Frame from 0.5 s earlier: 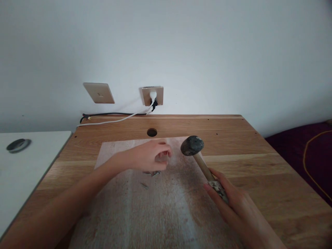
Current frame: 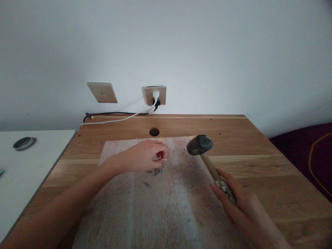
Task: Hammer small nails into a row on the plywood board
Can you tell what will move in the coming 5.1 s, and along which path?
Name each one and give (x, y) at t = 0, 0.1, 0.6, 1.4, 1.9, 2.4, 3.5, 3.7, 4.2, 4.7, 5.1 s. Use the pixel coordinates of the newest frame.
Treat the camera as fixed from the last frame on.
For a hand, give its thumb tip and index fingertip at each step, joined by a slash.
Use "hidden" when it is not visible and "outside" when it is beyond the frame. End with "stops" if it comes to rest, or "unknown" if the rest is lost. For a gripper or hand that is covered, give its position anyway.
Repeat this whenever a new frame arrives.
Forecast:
rubber mallet with wooden handle: (211, 168) (212, 169) (213, 168) (205, 167) (197, 169) (200, 167) (193, 167) (190, 166) (186, 168) (193, 168) (191, 167)
left hand: (158, 159)/(160, 162) (159, 155)/(160, 158) (168, 152)/(172, 152) (173, 152)/(175, 152) (168, 152)/(175, 143) (162, 163)/(164, 165) (164, 152)/(170, 148) (164, 153)/(169, 141) (154, 163)/(157, 162) (152, 167)/(154, 169) (154, 151)/(159, 151)
right hand: (212, 183)/(208, 172) (213, 182)/(209, 172) (213, 184)/(210, 172) (207, 183)/(203, 170) (200, 184)/(196, 170) (203, 182)/(200, 170) (196, 183)/(194, 170) (192, 183)/(189, 169) (189, 184)/(186, 172) (195, 183)/(192, 170) (193, 184)/(191, 170)

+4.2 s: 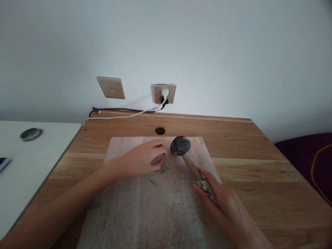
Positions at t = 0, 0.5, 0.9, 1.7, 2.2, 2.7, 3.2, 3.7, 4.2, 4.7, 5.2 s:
rubber mallet with wooden handle: (193, 168) (200, 168) (198, 168) (191, 167) (183, 168) (183, 168) (198, 164) (197, 166) (196, 166) (191, 166) (172, 166)
small metal nail: hidden hidden (167, 165) (167, 165) (167, 165) (167, 165) (159, 158) (152, 151) (154, 148) (155, 150) (154, 151)
left hand: (161, 161)/(164, 160) (159, 165)/(161, 167) (161, 149)/(166, 150) (162, 151)/(166, 149) (159, 153)/(167, 138) (158, 152)/(166, 139) (167, 169)/(170, 171) (147, 152)/(153, 154) (151, 147)/(155, 148) (154, 151)/(156, 153) (151, 152)/(156, 140)
right hand: (197, 185)/(193, 172) (203, 184)/(199, 170) (201, 184)/(197, 171) (193, 182)/(191, 170) (186, 185)/(182, 170) (185, 186)/(183, 170) (198, 179)/(196, 168) (198, 180)/(195, 168) (197, 181)/(195, 169) (192, 182)/(190, 169) (175, 184)/(173, 169)

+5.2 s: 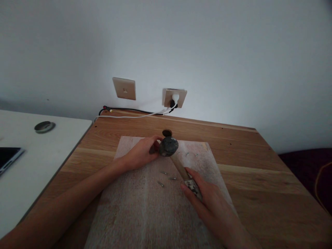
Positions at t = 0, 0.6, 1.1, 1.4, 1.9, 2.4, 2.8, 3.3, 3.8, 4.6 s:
rubber mallet with wooden handle: (180, 168) (189, 168) (194, 171) (188, 171) (172, 168) (188, 163) (193, 165) (188, 164) (172, 167) (174, 162)
small metal nail: (173, 178) (173, 178) (173, 178) (173, 178) (173, 178) (173, 178) (161, 165) (148, 149) (148, 149) (146, 152)
small metal nail: (164, 173) (159, 159) (156, 150) (155, 150) hidden hidden hidden hidden hidden (153, 152)
left hand: (158, 153)/(164, 142) (167, 179)/(167, 182) (151, 152)/(155, 152) (152, 153)/(155, 153) (150, 154)/(156, 141) (164, 175)/(166, 172) (170, 174)/(170, 175) (146, 150)/(149, 151) (145, 152)/(148, 152) (162, 196)/(162, 193)
right hand: (183, 186)/(180, 171) (187, 184)/(185, 178) (193, 185)/(190, 183) (188, 186)/(186, 180) (175, 183)/(174, 174) (186, 176)/(184, 171) (192, 178)/(188, 173) (186, 178)/(185, 172) (173, 181)/(171, 172) (175, 177)/(174, 169)

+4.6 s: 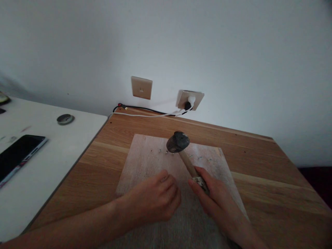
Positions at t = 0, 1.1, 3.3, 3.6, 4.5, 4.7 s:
rubber mallet with wooden handle: (188, 165) (182, 168) (191, 204) (156, 196) (166, 190) (195, 196)
plywood board: (183, 196) (183, 196) (164, 199) (134, 190) (147, 183) (171, 189)
small metal nail: hidden (152, 151) (138, 147) stops
left hand: (175, 197)/(175, 194) (151, 151)/(154, 151) (105, 193)/(105, 178) (76, 173)/(76, 166) (97, 166)/(96, 159) unknown
right hand: (190, 179)/(187, 171) (183, 181)/(180, 172) unknown

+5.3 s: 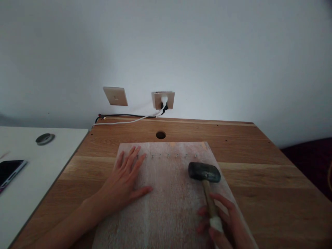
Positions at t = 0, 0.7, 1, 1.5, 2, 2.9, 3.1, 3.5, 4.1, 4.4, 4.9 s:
rubber mallet with wooden handle: (202, 189) (227, 185) (231, 187) (235, 188) (217, 197) (205, 198) stops
left hand: (149, 186)/(147, 155) (174, 164)/(172, 154) (196, 149)/(195, 146) (196, 150)/(194, 151) (183, 163)/(182, 163) (144, 145)/(148, 143) (146, 147)/(150, 149) (151, 145)/(149, 147) (155, 147)/(155, 150) (157, 146)/(153, 150) (158, 146)/(156, 149)

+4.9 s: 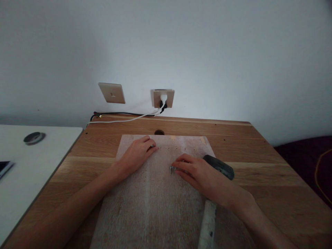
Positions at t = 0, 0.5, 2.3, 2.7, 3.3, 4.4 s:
rubber mallet with wooden handle: (211, 203) (211, 203) (211, 203) (122, 211) (53, 228) (201, 203)
plywood board: (167, 189) (167, 189) (165, 188) (116, 193) (77, 201) (164, 195)
left hand: (157, 146)/(154, 149) (162, 164)/(164, 165) (99, 201)/(104, 188) (40, 197)/(47, 192) (3, 194)/(12, 183) unknown
right hand: (176, 172)/(170, 172) (190, 171)/(179, 168) (223, 208)/(210, 194) unknown

